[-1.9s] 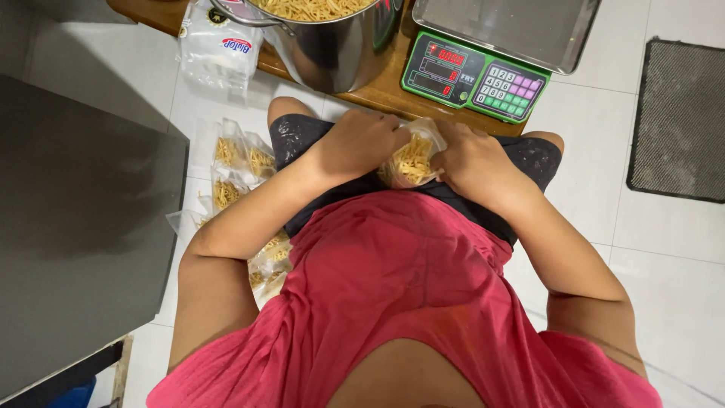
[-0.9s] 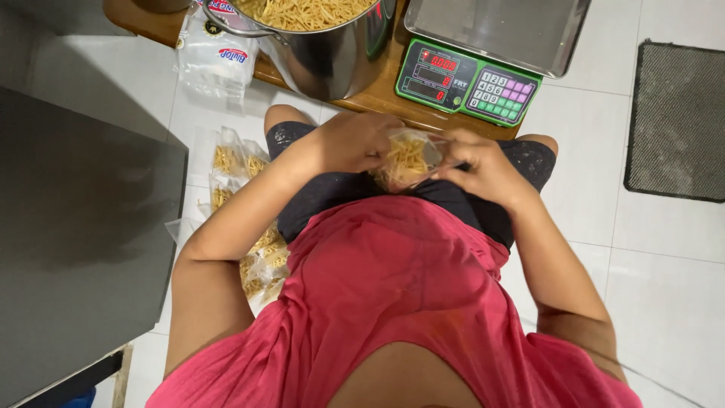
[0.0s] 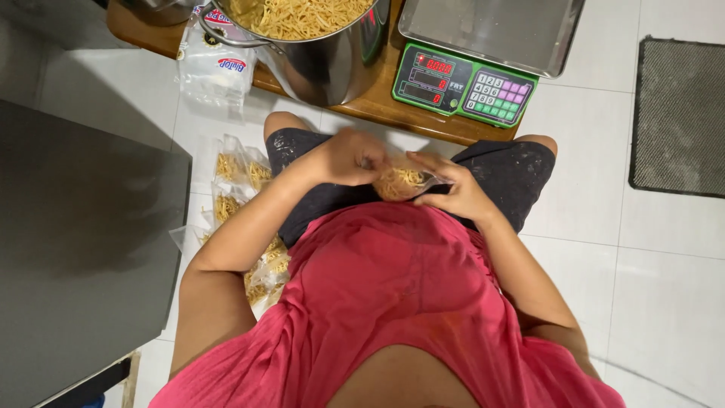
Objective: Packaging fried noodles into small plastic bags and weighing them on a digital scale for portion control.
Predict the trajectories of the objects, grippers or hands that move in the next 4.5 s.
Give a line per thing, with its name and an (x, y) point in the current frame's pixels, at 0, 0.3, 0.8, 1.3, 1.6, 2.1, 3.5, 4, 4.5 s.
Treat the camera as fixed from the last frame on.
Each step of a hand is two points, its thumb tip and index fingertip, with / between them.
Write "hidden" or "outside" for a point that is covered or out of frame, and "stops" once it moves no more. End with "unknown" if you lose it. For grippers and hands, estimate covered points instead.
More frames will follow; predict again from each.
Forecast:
small clear plastic bag of fried noodles: (401, 180) (396, 178) (398, 176) (407, 174) (412, 172) (412, 169) (411, 169) (435, 171) (409, 177)
left hand: (381, 175)/(377, 176) (394, 201)/(407, 147) (397, 182)/(400, 152) (407, 198)/(414, 145) (408, 190)/(413, 141) (409, 197)/(416, 141) (400, 211)/(402, 121) (424, 184)/(437, 139) (413, 166)/(401, 158)
right hand: (411, 203)/(411, 161) (413, 191)/(412, 163) (426, 165)/(413, 161) (420, 180)/(420, 145) (432, 186)/(425, 143) (410, 199)/(418, 149) (418, 199)/(422, 147) (412, 191)/(419, 171) (416, 163)/(424, 161)

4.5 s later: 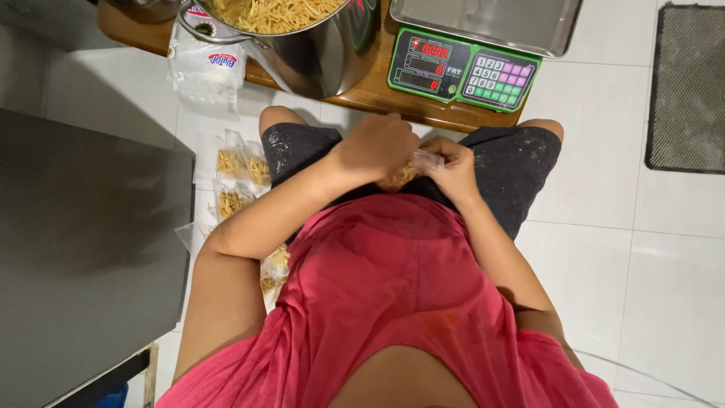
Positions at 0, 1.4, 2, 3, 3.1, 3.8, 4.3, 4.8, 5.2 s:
left hand: (409, 160)/(397, 152) (420, 139)/(410, 149) (421, 141)/(408, 149) (426, 144)/(417, 147) (419, 148)/(421, 139) (405, 167)/(404, 148) (403, 162)/(401, 153) (401, 166)/(402, 157) (401, 157)/(403, 152)
right hand: (412, 157)/(420, 155) (429, 163)/(434, 163) (421, 165)/(425, 161) (414, 162)/(419, 156) (416, 160)/(422, 156) (423, 158)/(427, 158) (424, 159)/(426, 158) (423, 165)/(427, 161) (426, 160)/(432, 158)

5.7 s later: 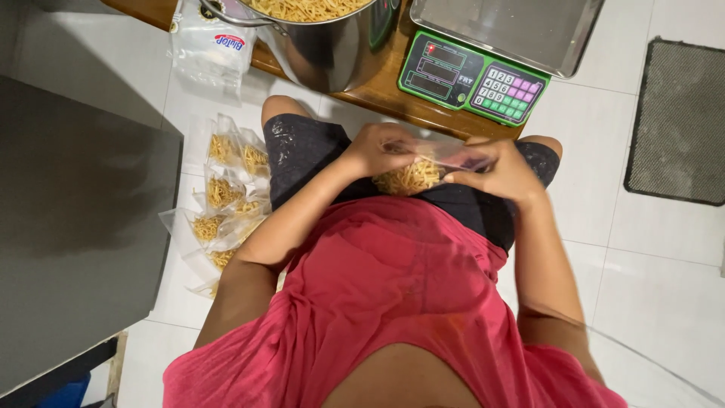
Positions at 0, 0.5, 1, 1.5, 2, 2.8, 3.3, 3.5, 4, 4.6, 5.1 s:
left hand: (414, 156)/(418, 147) (415, 144)/(422, 143) (404, 149)/(403, 149) (404, 142)/(401, 149) (395, 153)/(394, 153) (400, 155)/(399, 152) (397, 154)/(399, 149) (395, 154)/(399, 149) (397, 156)/(396, 155) (396, 155)/(391, 157) (390, 157)/(390, 154)
right hand: (444, 178)/(445, 165) (436, 169)/(436, 162) (434, 168)/(427, 154) (414, 169)/(419, 157) (424, 164)/(419, 159) (428, 162)/(421, 156) (406, 152)/(408, 154) (404, 154)/(414, 158) (404, 157)/(410, 157) (406, 150)/(408, 154) (404, 152)/(398, 155)

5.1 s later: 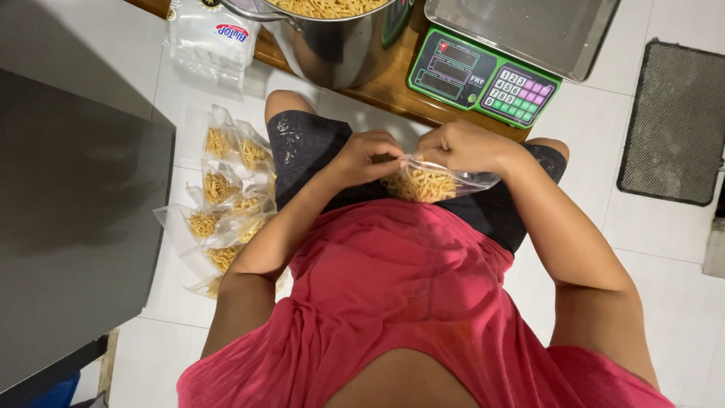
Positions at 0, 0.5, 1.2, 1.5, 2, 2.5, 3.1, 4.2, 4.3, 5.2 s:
left hand: (404, 162)/(404, 160) (406, 156)/(407, 156) (409, 159)/(409, 158) (409, 157)/(409, 158) (408, 155)/(409, 157) (427, 167)/(420, 163) (432, 164)/(425, 162) (431, 163)/(421, 170) (433, 164)/(421, 171) (429, 167)/(429, 165)
right hand: (419, 158)/(412, 160) (428, 171)/(437, 168) (422, 167)/(436, 170) (420, 164)/(434, 164) (427, 165)/(430, 161) (443, 175)/(450, 173) (441, 171)/(450, 170) (450, 173)/(458, 174) (453, 175)/(460, 176) (458, 194)/(463, 172)

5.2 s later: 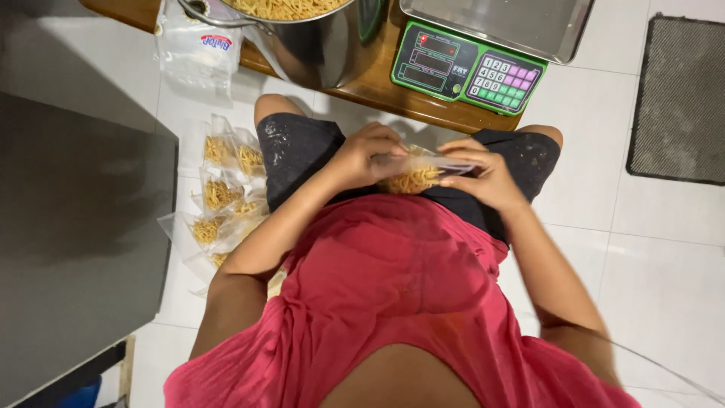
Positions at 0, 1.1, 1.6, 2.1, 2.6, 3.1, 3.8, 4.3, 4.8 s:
small clear plastic bag of fried noodles: (412, 173) (423, 174) (444, 174) (433, 172) (417, 173) (425, 177) (390, 175) (282, 158) (120, 221)
left hand: (405, 158)/(404, 156) (410, 176)/(424, 146) (434, 171)/(423, 168) (427, 170)/(416, 163) (402, 166)/(408, 155) (428, 164)/(424, 162) (372, 135)/(368, 145) (237, 171)/(236, 155) (32, 229)/(37, 250)
right hand: (440, 184)/(443, 162) (425, 169)/(438, 169) (428, 170)/(438, 171) (426, 171)/(436, 171) (425, 169)/(434, 167) (423, 170)/(432, 168) (434, 157)/(449, 156) (329, 127)/(335, 125) (157, 151)/(170, 145)

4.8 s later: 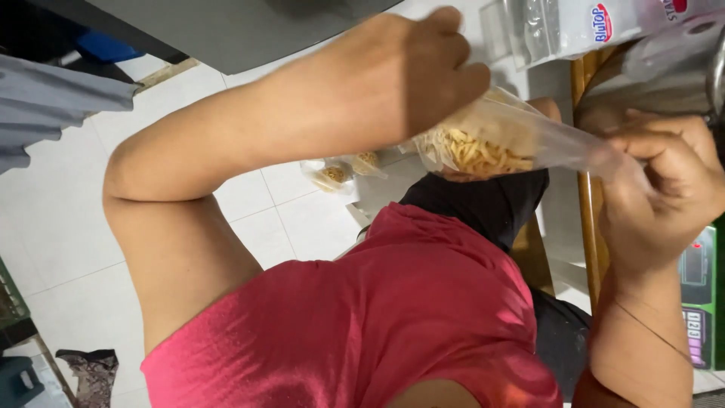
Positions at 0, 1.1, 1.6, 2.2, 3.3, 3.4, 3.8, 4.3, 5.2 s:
small clear plastic bag of fried noodles: (493, 142) (256, 83) (246, 128) (269, 159) (272, 159) (272, 159) (273, 159) (273, 157) (283, 161)
left hand: (467, 72)/(445, 91) (211, 81)/(216, 86) (223, 148)/(217, 139) (248, 169)/(251, 172) (266, 168)/(254, 170) (266, 167)/(254, 170) (266, 165)/(252, 169) (259, 154)/(244, 165) (272, 106)/(236, 98)
right hand: (589, 138)/(603, 149) (489, 155)/(487, 140) (475, 158)/(472, 149) (453, 158)/(448, 150) (449, 164)/(445, 156) (449, 164)/(445, 155) (451, 163)/(446, 155) (473, 170)/(468, 161) (548, 216)/(551, 209)

